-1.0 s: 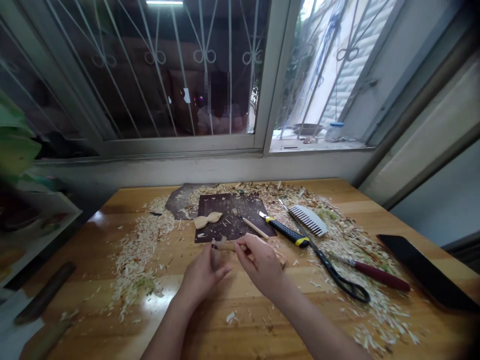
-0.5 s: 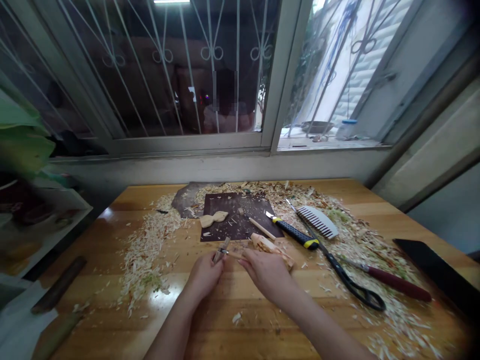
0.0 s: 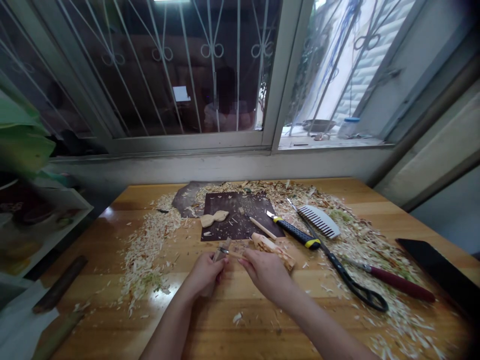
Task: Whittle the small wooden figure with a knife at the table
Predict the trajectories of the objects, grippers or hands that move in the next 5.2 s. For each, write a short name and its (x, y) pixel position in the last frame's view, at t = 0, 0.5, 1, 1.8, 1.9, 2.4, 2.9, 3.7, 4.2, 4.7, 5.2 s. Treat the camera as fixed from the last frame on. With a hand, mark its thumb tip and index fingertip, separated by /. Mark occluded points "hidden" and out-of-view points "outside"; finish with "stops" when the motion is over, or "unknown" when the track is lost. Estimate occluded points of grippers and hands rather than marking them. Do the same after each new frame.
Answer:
small notched wooden figure: (220, 255) (216, 250) (215, 247) (217, 251) (217, 251) (228, 269) (230, 267) stops
wood-handled carving knife: (235, 255) (229, 253) (230, 255) (248, 247) (254, 253) (248, 251) (235, 244) (236, 240) (234, 239) (231, 241) (227, 242)
chunky textured wood carving: (273, 251) (273, 251) (273, 251) (273, 251) (273, 251) (273, 251) (273, 251) (273, 251) (273, 251) (273, 251) (273, 239)
left hand: (230, 258)/(222, 268) (219, 253)/(221, 258) (228, 245)/(226, 259) (228, 249)/(230, 250) (229, 248)/(228, 245) (236, 281)/(233, 267) (223, 276)/(231, 260) (215, 274)/(230, 254) (216, 274)/(231, 255) (235, 251)/(236, 246) (234, 251)/(235, 252)
right hand: (242, 259)/(247, 265) (237, 259)/(239, 263) (236, 259)/(234, 270) (251, 258)/(245, 257) (250, 268)/(243, 250) (240, 252)/(241, 261) (230, 243)/(232, 251) (230, 242)/(230, 246) (230, 242)/(229, 246) (227, 243)/(230, 247) (256, 239)/(257, 228)

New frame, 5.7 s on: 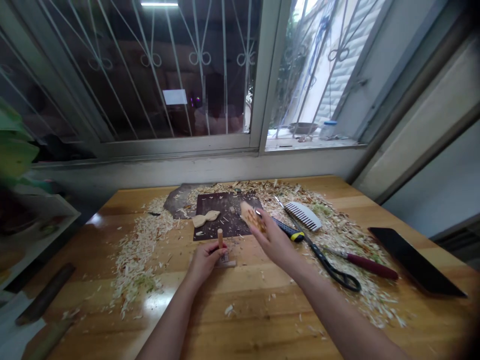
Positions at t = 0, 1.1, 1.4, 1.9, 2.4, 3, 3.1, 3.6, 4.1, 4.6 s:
chunky textured wood carving: (253, 219) (227, 189) (220, 201) (213, 224) (214, 203) (214, 202) (224, 186) (210, 226) (214, 226) (218, 199)
right hand: (253, 227)/(255, 209) (220, 214)/(224, 184) (219, 219)/(220, 187) (211, 228)/(206, 201) (213, 221)/(211, 193) (211, 217)/(210, 194) (212, 216)/(212, 193) (208, 233)/(206, 204) (211, 233)/(209, 207) (213, 226)/(210, 196)

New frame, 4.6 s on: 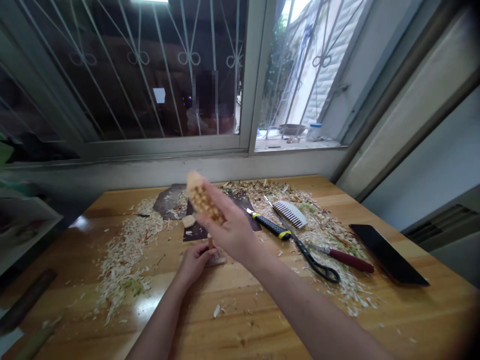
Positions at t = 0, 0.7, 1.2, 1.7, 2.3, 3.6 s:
small notched wooden figure: (215, 260) (211, 260) (211, 258) (206, 254) (185, 233) (192, 242)
chunky textured wood carving: (204, 199) (198, 227) (241, 237) (247, 239) stops
left hand: (213, 249)/(216, 253) (212, 249)/(216, 252) (216, 257)/(212, 241) (212, 263)/(208, 244) (196, 241)/(191, 233) (201, 244)/(197, 255)
right hand: (200, 225)/(198, 196) (205, 236)/(202, 206) (243, 246)/(241, 220) (216, 231)/(209, 243) (211, 235)/(203, 238) (210, 243)/(199, 237)

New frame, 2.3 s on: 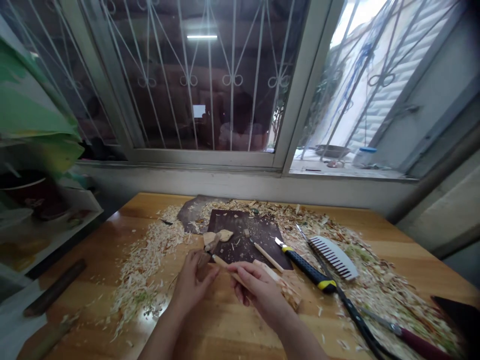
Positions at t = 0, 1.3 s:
small notched wooden figure: (205, 255) (214, 272)
left hand: (216, 268)/(211, 256) (224, 278)/(217, 289)
right hand: (237, 270)/(226, 269) (235, 279)/(222, 268)

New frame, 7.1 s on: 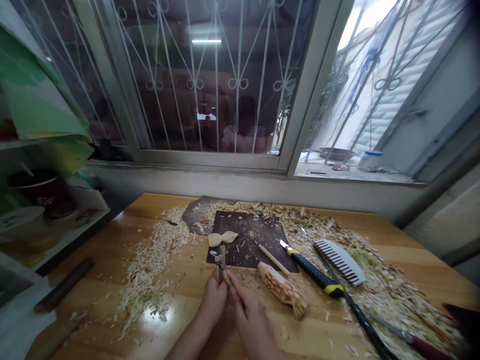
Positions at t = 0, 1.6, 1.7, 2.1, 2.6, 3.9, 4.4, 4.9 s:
wood-handled carving knife: (228, 281) (228, 280) (228, 280) (238, 277) (228, 282) (228, 282) (239, 279) (227, 281)
right hand: (232, 292)/(227, 273) (233, 292)/(226, 272) (233, 292)/(227, 272) (243, 283)/(231, 266) (233, 293)/(224, 271) (230, 293)/(226, 271) (244, 284)/(229, 270) (230, 288)/(224, 272)

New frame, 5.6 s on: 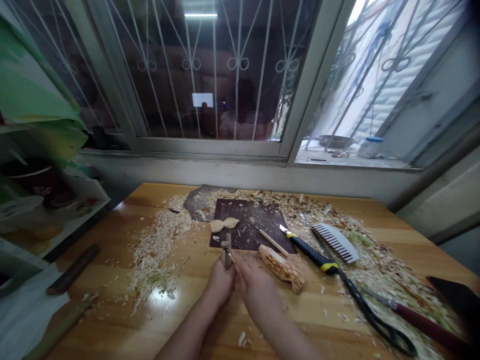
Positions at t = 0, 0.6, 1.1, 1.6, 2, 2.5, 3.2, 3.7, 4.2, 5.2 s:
small notched wooden figure: (227, 253) (226, 262) (229, 285) (242, 282) (237, 274) (236, 276) (235, 275) (236, 278) (244, 273) (245, 272)
wood-handled carving knife: (233, 260) (237, 259) (254, 273) (276, 271) (264, 259) (251, 262) (246, 260) (245, 256) (264, 259) (262, 263)
left hand: (244, 265)/(235, 270) (244, 264)/(236, 268) (245, 291)/(239, 276) (233, 284)/(252, 272) (224, 268)/(240, 255) (223, 268)/(237, 257) (224, 267)/(237, 257) (229, 268)/(238, 254) (243, 285)/(250, 259) (243, 285)/(247, 259)
right hand: (244, 272)/(231, 253) (239, 262)/(233, 252) (261, 278)/(248, 268) (270, 291)/(263, 260) (258, 255)/(256, 265) (247, 265)/(246, 272) (241, 265)/(243, 274) (241, 261)/(245, 271) (256, 258)/(259, 267) (254, 262)/(254, 271)

